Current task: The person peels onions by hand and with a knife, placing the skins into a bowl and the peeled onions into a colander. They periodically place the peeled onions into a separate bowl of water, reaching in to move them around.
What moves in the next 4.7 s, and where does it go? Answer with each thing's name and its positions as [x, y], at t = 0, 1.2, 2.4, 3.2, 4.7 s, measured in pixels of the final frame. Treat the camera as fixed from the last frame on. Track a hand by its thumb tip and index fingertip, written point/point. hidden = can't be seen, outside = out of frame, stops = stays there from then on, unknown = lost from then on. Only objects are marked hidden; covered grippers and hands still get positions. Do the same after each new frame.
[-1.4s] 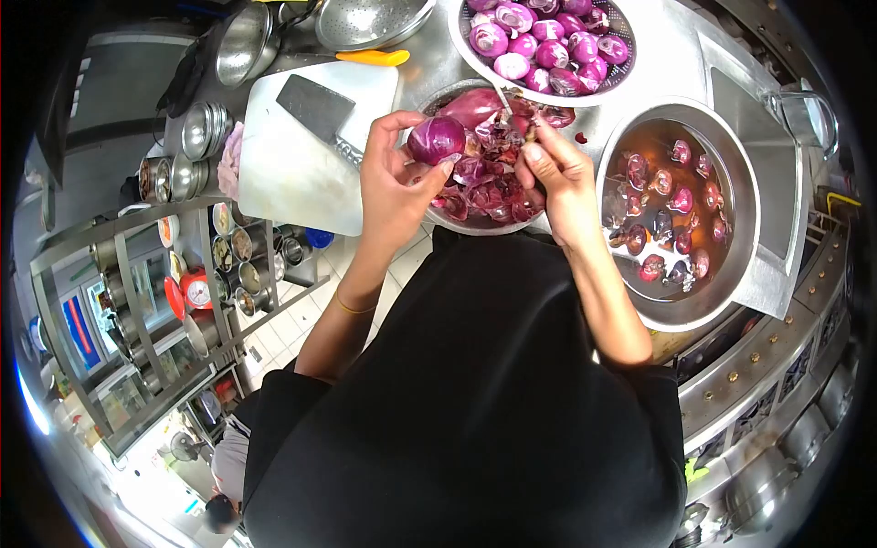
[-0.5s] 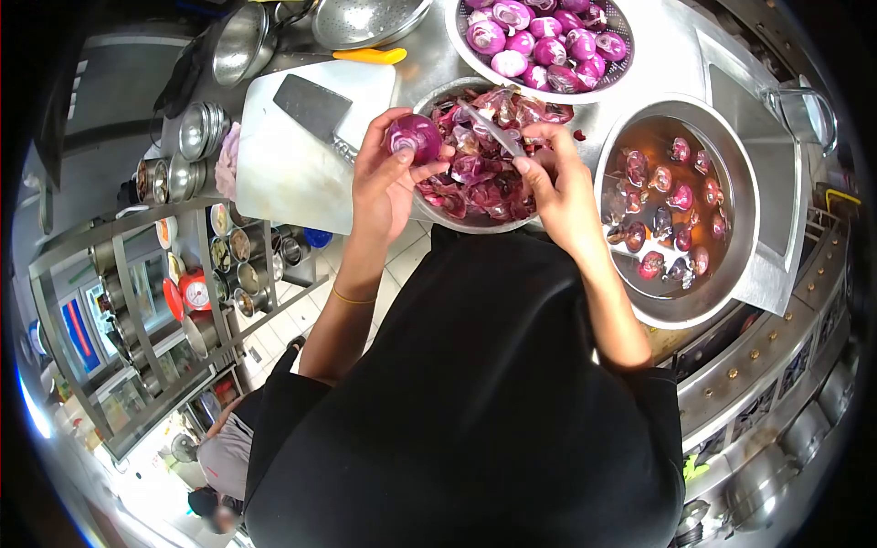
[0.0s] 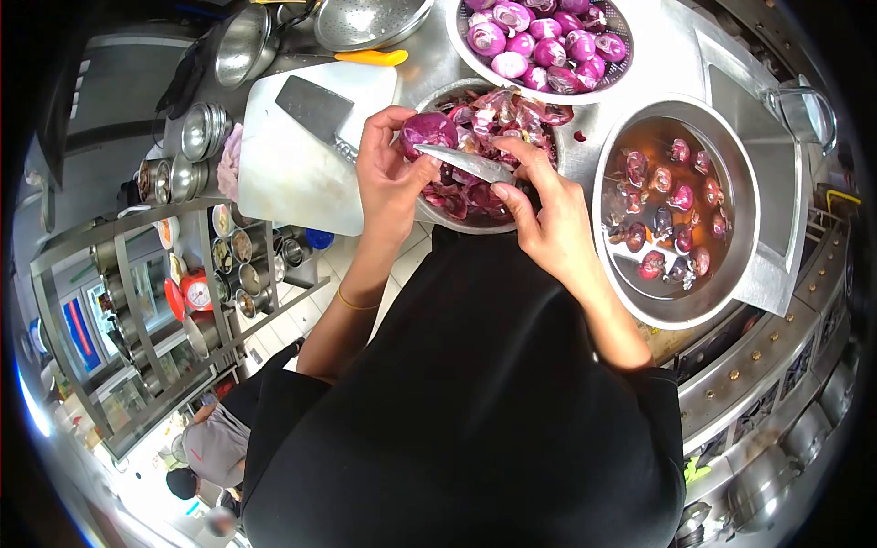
small paring knife: [480, 167] [519, 140] [494, 205] [764, 322] [460, 179]
purple onion: [429, 136] [468, 155] outside hidden hidden
purple-red onion: [681, 197] [681, 197] [681, 197] [694, 199] [419, 155]
left hand: [437, 147]/[411, 107] [476, 169]/[471, 126] outside [695, 209]/[711, 187] [436, 172]/[416, 129]
right hand: [502, 182]/[502, 136] [536, 165]/[518, 136] [510, 230]/[526, 170] [754, 345]/[771, 315] [475, 205]/[474, 161]

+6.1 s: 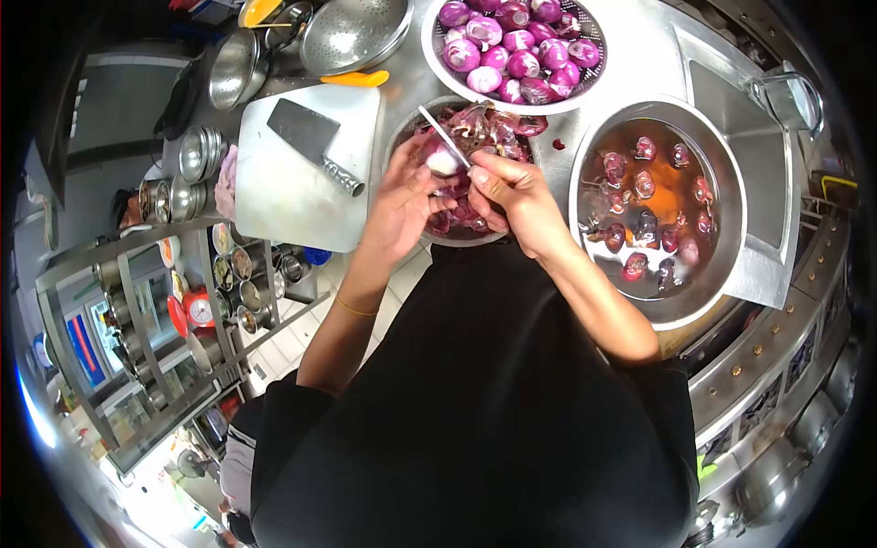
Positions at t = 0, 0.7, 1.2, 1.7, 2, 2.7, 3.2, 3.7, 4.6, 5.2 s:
small paring knife: [452, 145] [465, 156] [435, 179] [448, 161] [447, 155] [455, 156] [485, 144] [443, 168] [448, 160] [426, 168]
purple-red onion: [438, 155] [390, 173] [398, 175] [420, 172] [429, 174] [420, 152] [381, 167] [395, 167] [394, 170] [403, 172]
left hand: [425, 162]/[428, 127] [373, 170]/[388, 143] [395, 169]/[400, 142] [440, 181]/[413, 143] [446, 179]/[416, 141] [400, 152]/[416, 119] [362, 166]/[384, 137] [398, 174]/[387, 138] [422, 179]/[379, 144] [435, 181]/[387, 143]
right hand: [475, 165]/[462, 170] [474, 165]/[475, 150] [452, 198]/[447, 164] [462, 178]/[439, 162] [462, 173]/[444, 152] [470, 165]/[462, 179] [498, 139]/[479, 134] [466, 184]/[467, 152] [469, 186]/[467, 142] [470, 198]/[445, 160]

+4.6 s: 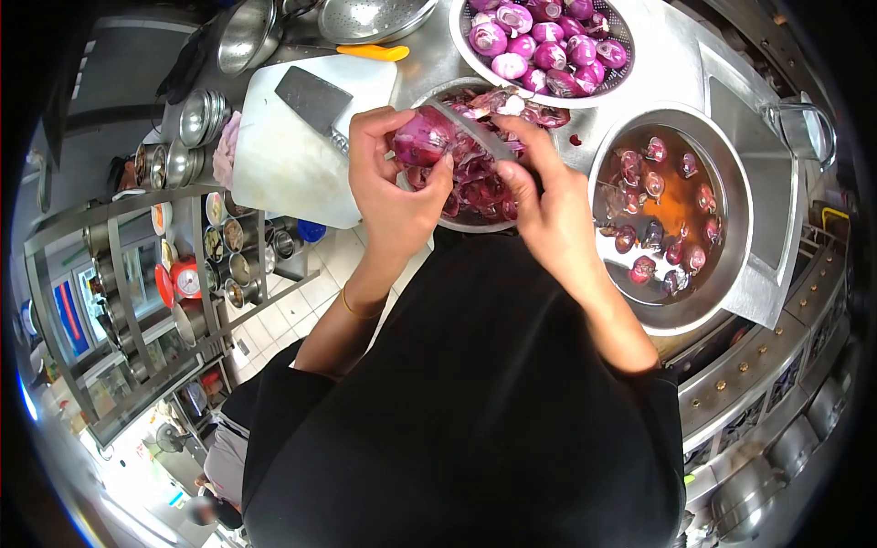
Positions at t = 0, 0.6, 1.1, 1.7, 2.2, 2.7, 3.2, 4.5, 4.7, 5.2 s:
small paring knife: [480, 136] [453, 142] [483, 137] [513, 128] [485, 147] [470, 161] [464, 164] [489, 123] [492, 131] [534, 113]
purple-red onion: [423, 138] [433, 141] [448, 137] [445, 136] [428, 138] [431, 143] [434, 146] [432, 144] [437, 141] [417, 141]
left hand: [448, 153]/[408, 110] [462, 157]/[418, 110] [464, 163]/[418, 104] [453, 156]/[418, 98] [452, 154]/[420, 104] [442, 153]/[420, 127] [439, 153]/[422, 136] [446, 159]/[413, 128] [454, 163]/[420, 120] [445, 159]/[408, 114]
right hand: [498, 166]/[502, 120] [496, 179]/[475, 136] [507, 162]/[488, 115] [532, 145]/[526, 112] [507, 173]/[514, 120] [496, 185]/[492, 133] [494, 187]/[484, 129] [507, 161]/[491, 118] [510, 157]/[490, 124] [545, 134]/[530, 110]

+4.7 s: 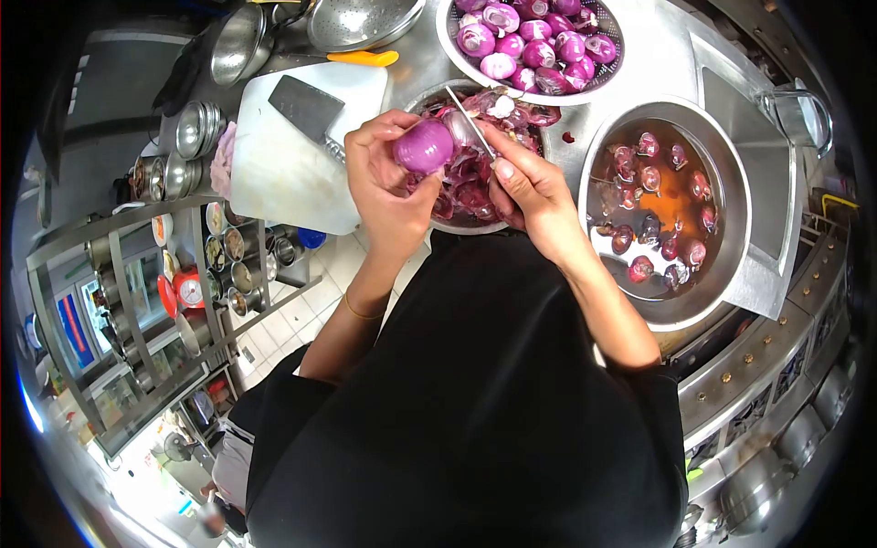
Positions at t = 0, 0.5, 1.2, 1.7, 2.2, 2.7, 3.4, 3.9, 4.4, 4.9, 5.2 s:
small paring knife: [478, 133] [522, 113] [511, 129] [483, 180] [472, 158] [436, 144] [449, 133] [404, 159] [395, 158] [392, 149] [487, 105]
purple-red onion: [423, 147] [405, 146] [431, 159] [398, 135] [450, 124] [411, 121] [394, 115] [394, 127] [393, 131] stops
left hand: [442, 167]/[405, 127] [433, 163]/[395, 121] [445, 179]/[419, 127] [385, 141]/[404, 101] [446, 138]/[451, 86] [411, 137]/[410, 88] [368, 120]/[394, 81] [361, 126]/[405, 109] [371, 116]/[406, 111] [368, 124]/[408, 122] [363, 119]/[412, 115]
right hand: [497, 159]/[476, 126] [534, 133]/[518, 110] [510, 147]/[494, 107] [497, 188]/[500, 144] [488, 185]/[505, 118] [457, 172]/[458, 120] [454, 156]/[458, 111] [435, 184]/[419, 117] [420, 178]/[411, 123] [441, 183]/[412, 134] [488, 137]/[486, 102]

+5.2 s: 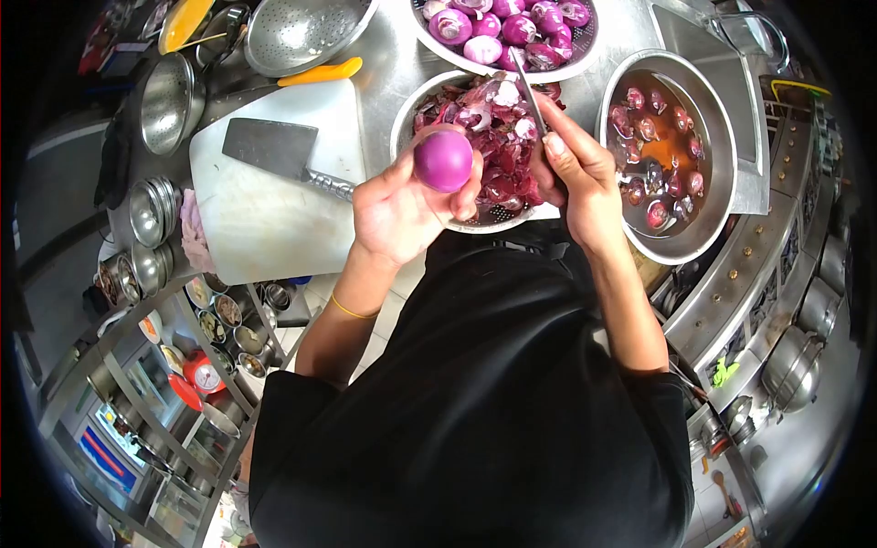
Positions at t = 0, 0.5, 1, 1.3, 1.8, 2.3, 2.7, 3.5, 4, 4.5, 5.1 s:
small paring knife: [532, 104] [508, 198] [505, 199] [503, 200] [627, 177] [741, 173] [762, 180] [712, 194] [508, 201] [516, 164] [522, 148]
purple-red onion: [444, 160] [418, 23] hidden hidden hidden hidden hidden hidden hidden hidden hidden
reddish-brown onion: [681, 119] [681, 119] [681, 119] [681, 119] [681, 119] [685, 122] [701, 117] [630, 116] [475, 188] [499, 173] [506, 150]
left hand: [405, 146]/[457, 129] [442, 11]/[440, 6] unknown
right hand: [544, 139]/[525, 100] [530, 210]/[527, 148] unknown

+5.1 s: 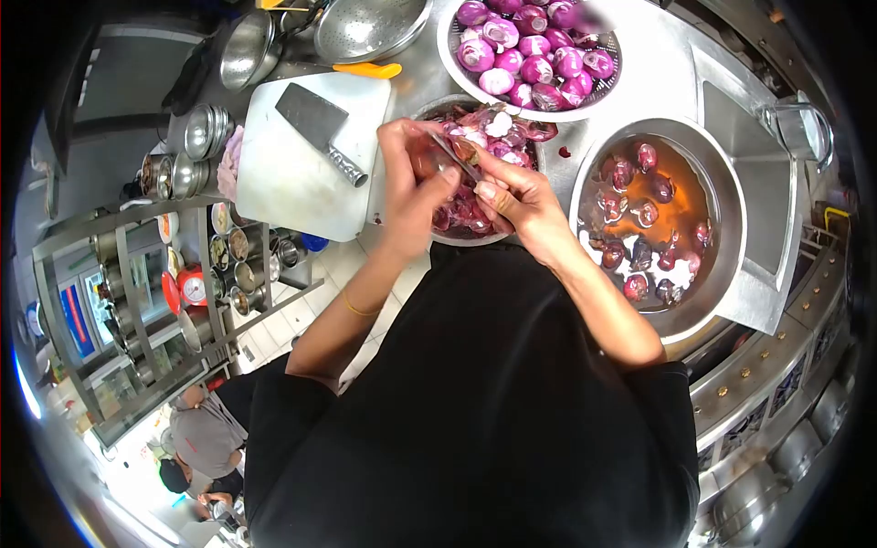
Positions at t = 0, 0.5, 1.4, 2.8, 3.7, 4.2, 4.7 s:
small paring knife: [460, 162] [459, 157] [470, 159] [443, 170] [442, 151] [439, 151] [423, 154]
reddish-brown onion: [438, 158] [427, 163] [399, 176] [424, 167] [426, 162] [401, 147] [383, 149]
left hand: [459, 173]/[428, 130] [396, 164]/[426, 129] [376, 163]/[403, 147] [432, 173]/[412, 145] [436, 168]/[409, 136] [394, 152]/[398, 122] [374, 154]/[382, 125]
right hand: [480, 179]/[462, 143] [482, 169]/[455, 157] [482, 183]/[483, 144] [459, 199]/[454, 163] [457, 171]/[445, 149] [448, 148]/[433, 150] [438, 148]/[424, 152]

